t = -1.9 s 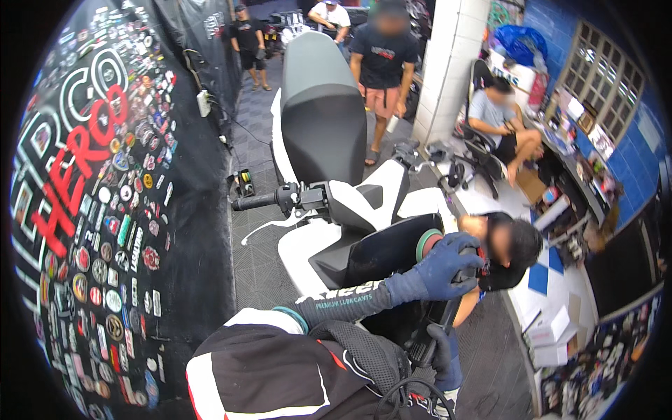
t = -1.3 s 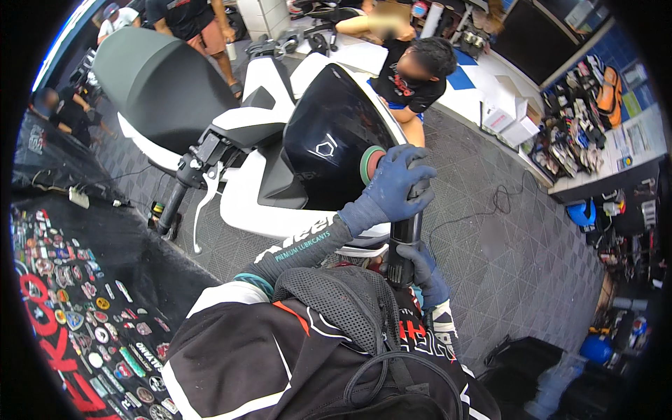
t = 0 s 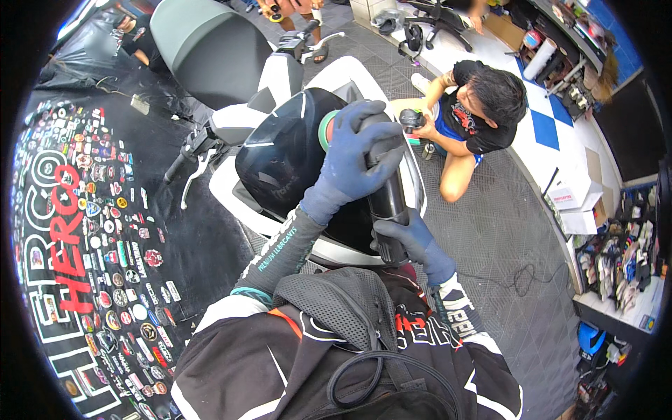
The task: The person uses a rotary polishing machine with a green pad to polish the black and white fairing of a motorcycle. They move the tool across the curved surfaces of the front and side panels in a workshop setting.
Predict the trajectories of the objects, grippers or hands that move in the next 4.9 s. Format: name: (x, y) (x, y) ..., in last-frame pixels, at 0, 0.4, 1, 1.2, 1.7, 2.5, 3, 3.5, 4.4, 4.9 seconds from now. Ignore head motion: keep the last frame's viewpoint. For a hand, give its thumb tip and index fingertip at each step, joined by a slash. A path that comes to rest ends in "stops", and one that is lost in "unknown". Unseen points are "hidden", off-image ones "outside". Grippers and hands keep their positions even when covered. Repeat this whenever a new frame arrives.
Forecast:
black rotary polisher with green pad: (382, 178) (318, 184) (297, 235) (324, 251) (384, 220) (301, 226) (288, 225) (339, 154) (319, 199) (343, 261)
left hand: (396, 157)/(397, 132) (319, 168)/(304, 143) (290, 240)/(281, 228) (322, 256)/(319, 247) (393, 213)/(399, 194) (291, 231)/(277, 209) (275, 221)/(256, 204) (331, 122)/(315, 97) (312, 176)/(300, 156) (348, 258)/(348, 248)
right hand: (375, 227)/(376, 219) (319, 238)/(333, 212) (294, 275)/(316, 250) (312, 286)/(331, 262) (370, 262)/(376, 248) (314, 273)/(334, 239) (301, 266)/(324, 234) (343, 205)/(354, 185) (322, 246)/(339, 217) (336, 291)/(346, 273)

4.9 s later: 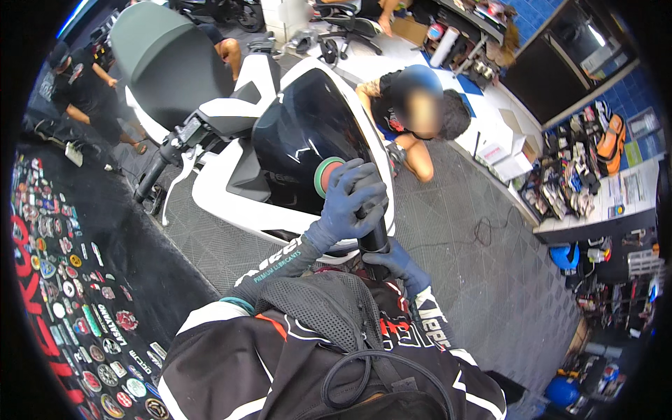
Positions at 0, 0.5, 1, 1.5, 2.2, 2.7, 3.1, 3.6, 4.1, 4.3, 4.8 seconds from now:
black rotary polisher with green pad: (368, 218) (398, 216) (377, 148) (349, 186) (382, 241) (381, 196) (352, 174) (387, 204) (381, 227) (351, 221) (351, 217)
left hand: (378, 205)/(383, 188) (408, 212)/(417, 194) (376, 128)/(378, 107) (346, 180)/(346, 152) (397, 232)/(408, 215) (392, 181)/(401, 162) (357, 168)/(341, 140) (402, 197)/(403, 171) (402, 206)/(405, 196) (366, 190)/(376, 182) (348, 189)/(363, 178)
right hand: (365, 257)/(362, 241) (393, 250)/(386, 239) (381, 191)/(372, 185) (360, 234)/(353, 208) (370, 271)/(362, 260) (374, 239)/(367, 230) (370, 219)/(364, 201) (391, 244)/(381, 230) (367, 268)/(360, 250) (341, 264)/(341, 244) (349, 262)/(348, 239)

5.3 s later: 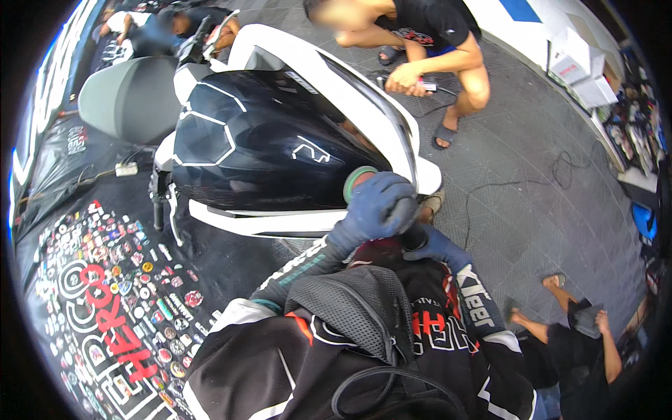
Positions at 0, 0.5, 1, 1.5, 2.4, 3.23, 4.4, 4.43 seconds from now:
black rotary polisher with green pad: (399, 215) (311, 141) (279, 214) (366, 237) (275, 235) (290, 254) (333, 192) (334, 187)
left hand: (402, 207)/(410, 191) (255, 78)/(278, 81) (215, 208)/(232, 191) (377, 251)/(374, 241) (283, 262)/(275, 261) (285, 266)/(280, 261) (317, 223)/(299, 201) (315, 231)/(296, 210)
right hand: (404, 259)/(398, 224) (339, 200)/(347, 194) (320, 252)/(326, 209) (372, 253)/(378, 235) (295, 257)/(305, 219) (293, 259)/(304, 228) (329, 219)/(351, 185) (323, 220)/(345, 186)

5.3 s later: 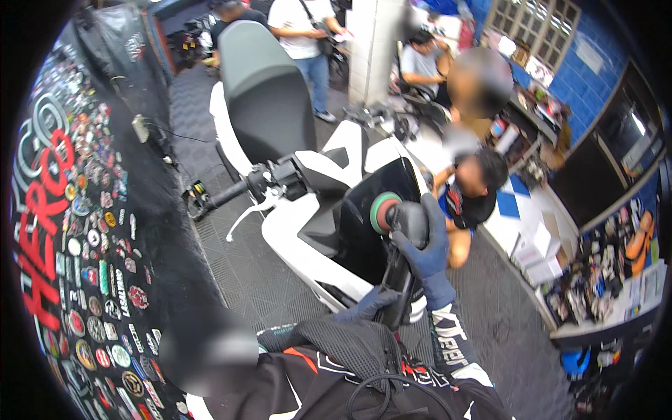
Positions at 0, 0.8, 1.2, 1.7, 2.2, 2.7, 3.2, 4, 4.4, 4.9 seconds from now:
black rotary polisher with green pad: (400, 257) (394, 268) (409, 295) (408, 292) (403, 283) (412, 292) (417, 304) (407, 281) (388, 263) (402, 248)
left hand: (395, 292)/(409, 294) (378, 292)/(396, 303) (390, 313)/(395, 326) (389, 311)/(394, 322) (379, 309)/(392, 319) (388, 318)/(393, 327) (395, 324)/(399, 334) (385, 311)/(395, 318) (372, 292)/(393, 302) (386, 268)/(406, 287)
right hand: (395, 234)/(421, 201) (402, 231)/(410, 215) (425, 270)/(435, 259) (424, 264)/(435, 252) (411, 254)/(421, 238) (425, 269)/(436, 255) (432, 283)/(440, 273) (417, 257)/(426, 242) (389, 232)/(397, 212) (408, 204)/(414, 189)

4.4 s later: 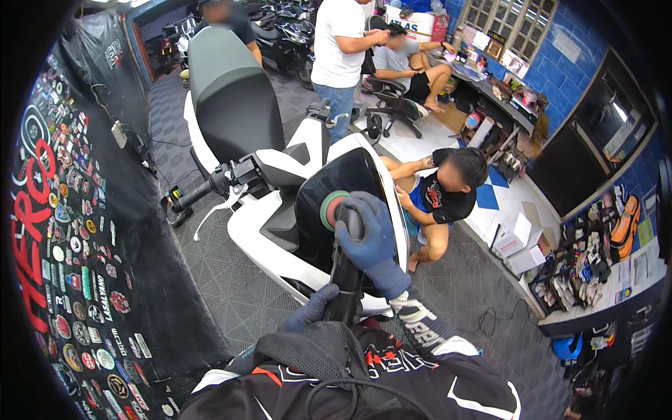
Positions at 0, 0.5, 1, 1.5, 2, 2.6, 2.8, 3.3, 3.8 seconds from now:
black rotary polisher with green pad: (348, 255) (361, 239) (389, 276) (383, 307) (332, 278) (322, 252) (337, 268) (361, 303) (348, 305)
left hand: (334, 286)/(359, 295) (346, 260)/(370, 279) (375, 298)/(386, 311) (370, 323)/(369, 336) (319, 298)/(330, 312) (315, 280)/(334, 296) (328, 292)/(343, 307) (342, 324)/(357, 326) (328, 319)/(335, 326)
right hand: (344, 223)/(350, 202) (363, 194)/(368, 178) (397, 244)/(402, 232) (402, 285)/(408, 278) (351, 243)/(362, 230) (323, 213)/(330, 198) (344, 232)/(350, 217) (386, 277)/(393, 268) (382, 285)/(390, 277)

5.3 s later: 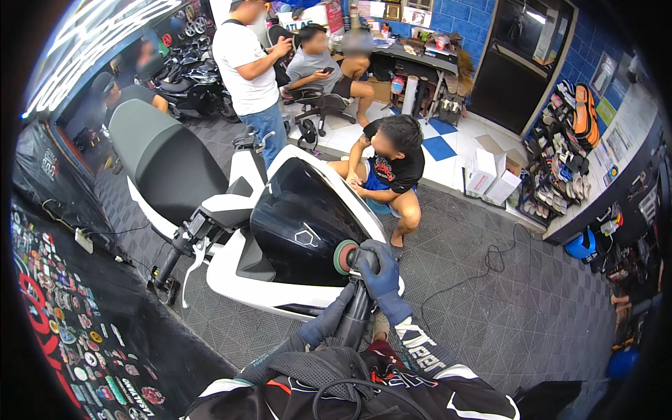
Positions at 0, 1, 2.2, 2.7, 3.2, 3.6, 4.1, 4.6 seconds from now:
black rotary polisher with green pad: (361, 291) (367, 289) (381, 279) (391, 269) (352, 224) (338, 261) (376, 297) (375, 277)
left hand: (348, 283)/(368, 296) (359, 281)/(378, 298) (371, 265)/(390, 282) (385, 258)/(401, 273) (327, 220)/(359, 219) (304, 255)/(344, 245) (370, 285)/(384, 295) (380, 268)/(395, 283)
right hand: (361, 259)/(365, 247) (374, 259)/(379, 249) (382, 243)/(383, 233) (391, 232)/(394, 224) (325, 180)/(326, 165) (309, 221)/(309, 204) (389, 273)/(398, 259) (377, 324)/(360, 320)

